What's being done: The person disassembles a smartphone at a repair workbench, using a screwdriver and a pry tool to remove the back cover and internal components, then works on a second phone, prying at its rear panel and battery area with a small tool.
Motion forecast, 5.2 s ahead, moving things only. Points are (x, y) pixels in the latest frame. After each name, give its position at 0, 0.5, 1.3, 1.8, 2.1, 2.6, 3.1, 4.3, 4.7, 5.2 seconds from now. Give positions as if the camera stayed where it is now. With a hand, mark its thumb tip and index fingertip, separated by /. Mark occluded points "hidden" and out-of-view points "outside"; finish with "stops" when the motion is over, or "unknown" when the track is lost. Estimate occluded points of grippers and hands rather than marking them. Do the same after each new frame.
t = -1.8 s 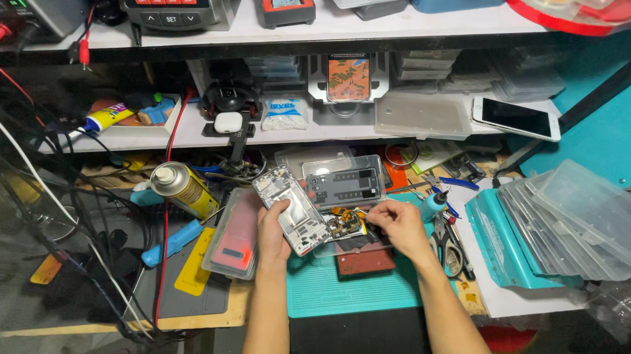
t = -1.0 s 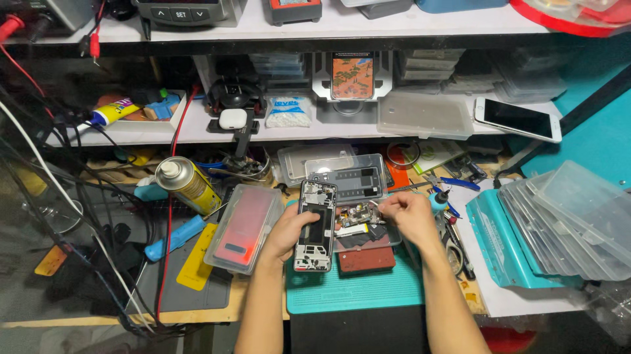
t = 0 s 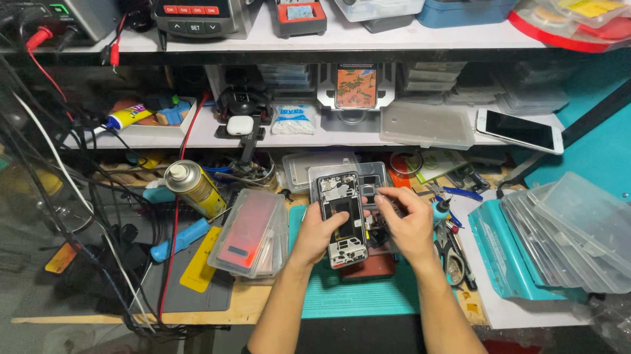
silver phone midframe: (342, 219) (332, 209) (332, 189) (324, 189) (308, 191) (308, 191) (310, 188) (334, 198) stops
metal tweezers: (392, 203) (395, 203) (394, 202) (376, 222) (387, 213) (385, 213) (385, 220) (407, 188) stops
left hand: (346, 215)/(357, 196) (332, 201)/(339, 181) (318, 197)/(316, 181) (314, 190)/(321, 175) (282, 194)/(316, 170) (279, 192)/(320, 172) (281, 187)/(322, 169) (347, 209)/(346, 206) stops
right hand: (379, 200)/(381, 190) (383, 200)/(384, 195) (378, 203)/(375, 196) (360, 229)/(360, 212) (368, 214)/(367, 201) (368, 215)/(365, 206) (360, 221)/(361, 201) (382, 186)/(384, 177) (381, 188)/(383, 185) (376, 186)/(380, 184)

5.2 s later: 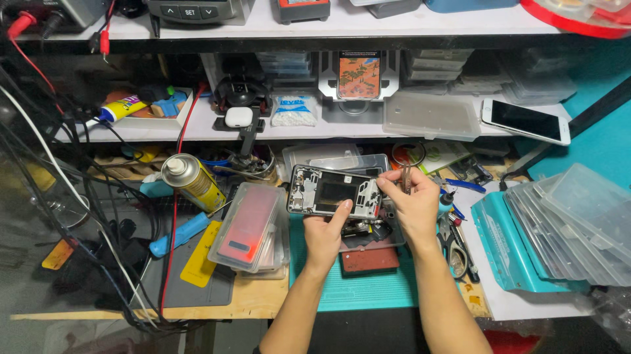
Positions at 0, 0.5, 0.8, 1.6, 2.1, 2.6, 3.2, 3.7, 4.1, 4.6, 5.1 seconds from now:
silver phone midframe: (334, 193) (371, 173) (386, 177) (384, 186) (370, 212) (356, 225) (356, 226) (356, 226) (356, 226) hidden hidden
metal tweezers: (406, 180) (430, 185) (445, 187) (440, 189) (422, 199) (401, 213) (408, 208) (378, 178) (390, 168) (401, 201) (403, 177)
blue phone back cover with dark inner side: (356, 181) (356, 181) (356, 181) (356, 181) (356, 181) (356, 181) (356, 181) (351, 185) (354, 183) (358, 225) (359, 227)
left hand: (348, 204)/(348, 200) (362, 207)/(355, 191) (364, 232)/(364, 207) (369, 237)/(365, 214) (313, 198)/(315, 192) (314, 210)/(304, 191) (321, 211)/(302, 189) (339, 192)/(335, 164) (334, 184)/(335, 167) (342, 240)/(343, 230) (339, 227)/(331, 210)
right hand: (380, 178)/(384, 176) (411, 186)/(410, 191) (426, 189)/(424, 192) (422, 191)/(420, 194) (408, 207)/(408, 213) (390, 217)/(397, 215) (395, 211)/(408, 213) (372, 189)/(382, 163) (380, 176)/(390, 167) (387, 207)/(389, 200) (393, 179)/(400, 165)

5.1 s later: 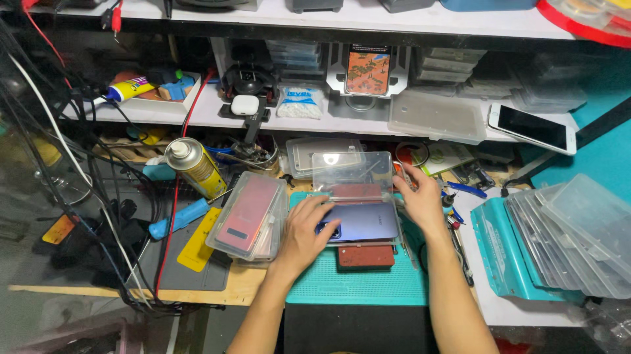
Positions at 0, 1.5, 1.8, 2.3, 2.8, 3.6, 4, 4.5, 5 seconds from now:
metal tweezers: (405, 177) (395, 196) (333, 178) (307, 186) (420, 168) (454, 141) (418, 193) (383, 214) hidden
blue phone back cover with dark inner side: (358, 222) (332, 200) (268, 200) (238, 210) (244, 213) stops
clear hinged plastic case: (355, 199) (334, 198) (273, 197) (240, 209) (244, 213) stops
clear hinged plastic case: (437, 116) (437, 116) (437, 116) (437, 116) (437, 116) (438, 119) (400, 163) (359, 195) (360, 215)
gold smartphone: hidden hidden hidden hidden hidden (437, 121) (397, 165) (357, 197) (356, 216)
gold phone back cover with black inner side: hidden hidden hidden hidden hidden (437, 121) (397, 165) (357, 197) (356, 216)
left hand: (338, 222)/(331, 204) (306, 209)/(288, 187) (257, 215)/(231, 196) (218, 226)/(194, 220) (345, 198)/(337, 181) (399, 123)/(390, 119) (366, 163)/(359, 152) (334, 202)/(320, 187) (337, 202)/(325, 189)
right hand: (395, 179)/(403, 165) (386, 199)/(378, 197) (322, 183)/(318, 187) (293, 189)/(292, 183) (410, 170)/(397, 164) (437, 121)/(425, 134) (399, 180)/(392, 188) (365, 211)/(364, 229) (365, 248)/(375, 214)

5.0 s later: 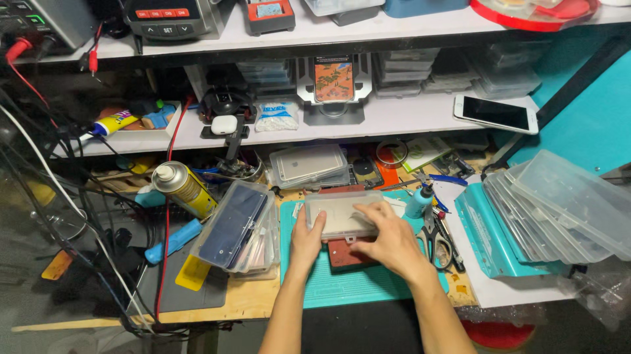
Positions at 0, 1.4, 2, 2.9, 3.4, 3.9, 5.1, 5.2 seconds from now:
metal tweezers: hidden (378, 206) (369, 206) (356, 208) (365, 204) (365, 199) (412, 173) (392, 163)
clear hinged plastic case: (344, 214) (341, 192) (351, 193) stops
gold smartphone: (343, 216) (351, 214) (348, 204) (327, 192) (333, 193) (332, 191) (313, 196) (300, 197)
gold phone back cover with black inner side: (343, 216) (352, 214) (349, 202) (328, 192) (334, 193) (332, 191) (378, 169) (365, 165)
left hand: (324, 206)/(312, 195) (337, 235)/(338, 205) (338, 211)/(331, 198) (317, 191)/(336, 181) (322, 193)/(341, 180) (324, 194)/(340, 177) (295, 194)/(320, 180) (281, 199)/(305, 181)
right hand: (353, 245)/(359, 211) (368, 213)/(374, 198) (371, 208)/(365, 198) (338, 213)/(342, 194) (340, 218)/(343, 192) (339, 213)/(342, 187) (413, 172)/(408, 165) (400, 164)/(392, 156)

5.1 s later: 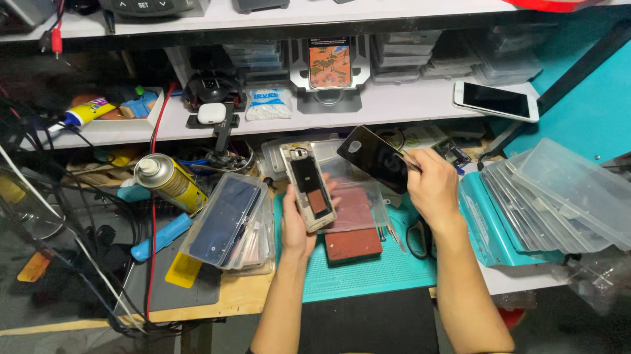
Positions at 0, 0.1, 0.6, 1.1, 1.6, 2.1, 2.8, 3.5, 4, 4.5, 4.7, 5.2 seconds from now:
metal tweezers: (410, 162) (387, 152) (343, 152) (357, 155) (383, 178) (382, 197) (424, 196) (402, 210) (399, 221) (399, 221) (399, 221) hidden
gold smartphone: (308, 187) (293, 188) (281, 203) (287, 200) (316, 184) (337, 186) (330, 187) (333, 189) (333, 191) (324, 188) (306, 183) (293, 182)
gold phone back cover with black inner side: (376, 158) (361, 154) (327, 167) (332, 167) (348, 165) stops
slim metal screwdriver: (393, 232) (393, 232) (393, 232) (393, 232) (393, 232) (393, 232) (393, 232) (393, 232) (401, 216) (409, 200) (412, 194) (360, 212)
left hand: (288, 185)/(314, 170) (274, 190)/(299, 171) (260, 203)/(285, 184) (266, 200)/(290, 181) (292, 182)/(321, 166) (327, 189)/(336, 176) (335, 202)/(329, 176) (336, 196)/(328, 176) (333, 195)/(326, 174) (328, 200)/(317, 174) (316, 198)/(302, 173) (309, 198)/(293, 177)
right hand: (411, 161)/(406, 154) (398, 153)/(390, 145) (353, 155)/(343, 145) (361, 157)/(356, 144) (381, 184)/(376, 176) (352, 204)/(361, 174) (407, 197)/(412, 188) (395, 210)/(400, 202) (396, 214)/(398, 217) (387, 211)/(396, 214) (405, 205)/(414, 204) (355, 212)/(353, 203)

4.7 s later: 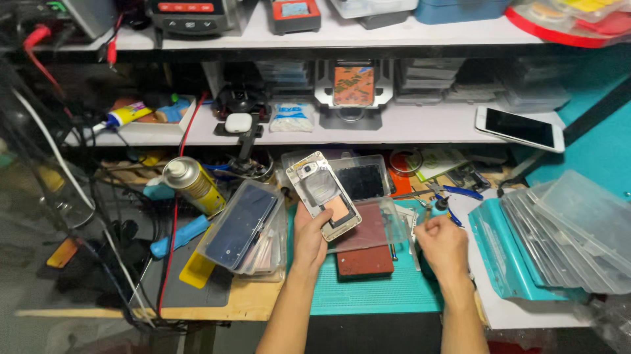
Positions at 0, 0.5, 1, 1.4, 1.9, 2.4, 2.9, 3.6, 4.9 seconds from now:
gold smartphone: (322, 196) (309, 194) (311, 195) (316, 196) (344, 190) (332, 189) stops
slim metal screwdriver: (428, 215) (374, 229) (380, 225) (375, 222) (384, 219) (383, 217) (383, 219) (387, 214) (385, 219)
left hand: (331, 211)/(319, 186) (324, 211)/(310, 189) (325, 215)/(312, 194) (328, 217)/(324, 207) (348, 215)/(346, 197) (340, 212)/(342, 214) (338, 215)/(337, 224) (344, 216)/(340, 224) (341, 215)/(342, 217)
right hand: (420, 226)/(429, 226) (369, 229)/(367, 220) (374, 220)/(373, 213) (373, 221)/(373, 216) (374, 215)/(371, 212) (369, 214)/(375, 208) (376, 216)/(373, 218) (379, 215)/(376, 212) (377, 219)/(374, 213)

